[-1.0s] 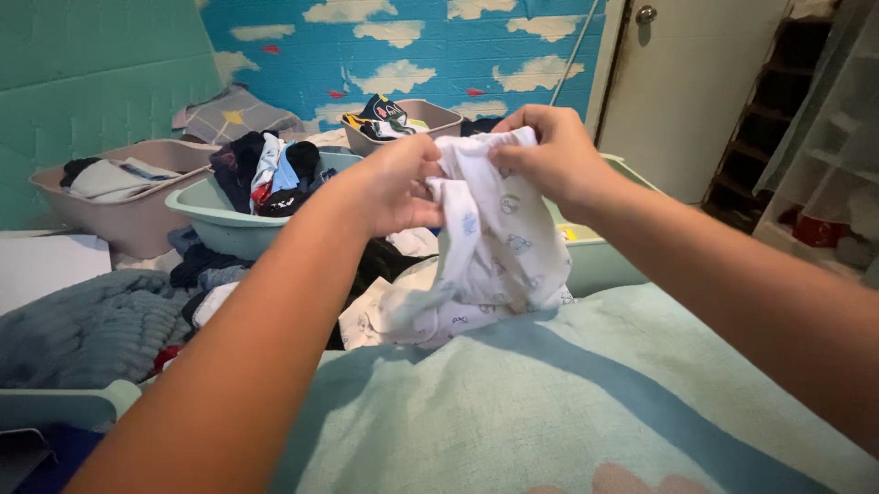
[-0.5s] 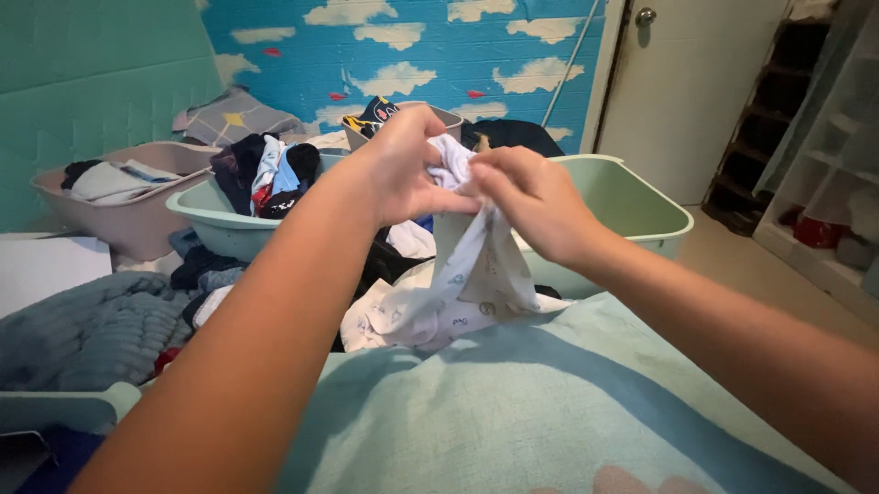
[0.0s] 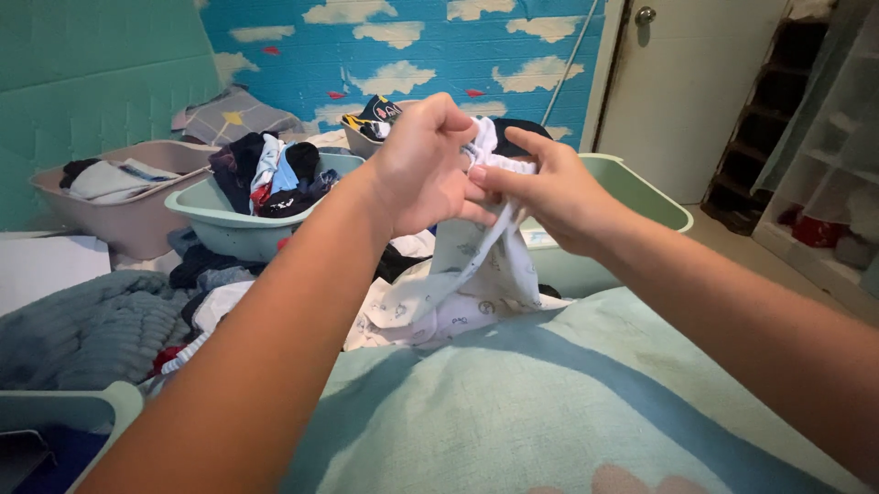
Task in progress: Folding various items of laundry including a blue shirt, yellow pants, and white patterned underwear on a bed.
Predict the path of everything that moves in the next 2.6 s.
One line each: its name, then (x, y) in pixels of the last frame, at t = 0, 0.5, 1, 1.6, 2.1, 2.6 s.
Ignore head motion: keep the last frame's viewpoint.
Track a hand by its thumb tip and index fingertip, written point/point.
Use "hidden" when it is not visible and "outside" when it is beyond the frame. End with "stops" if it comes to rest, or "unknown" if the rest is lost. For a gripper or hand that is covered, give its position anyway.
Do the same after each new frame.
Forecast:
white patterned garment: (481, 250) (501, 228) (498, 212) (499, 201) (501, 209) (514, 245)
left hand: (468, 112)/(510, 140) (403, 187)/(415, 188) (481, 261)/(469, 259) (441, 201)/(474, 222) (433, 210)/(461, 223) (469, 321)/(470, 321)
right hand: (483, 169)/(505, 132) (533, 145)/(506, 127) (528, 115)/(501, 83) (534, 108)/(509, 70) (542, 129)/(515, 89) (551, 183)/(519, 145)

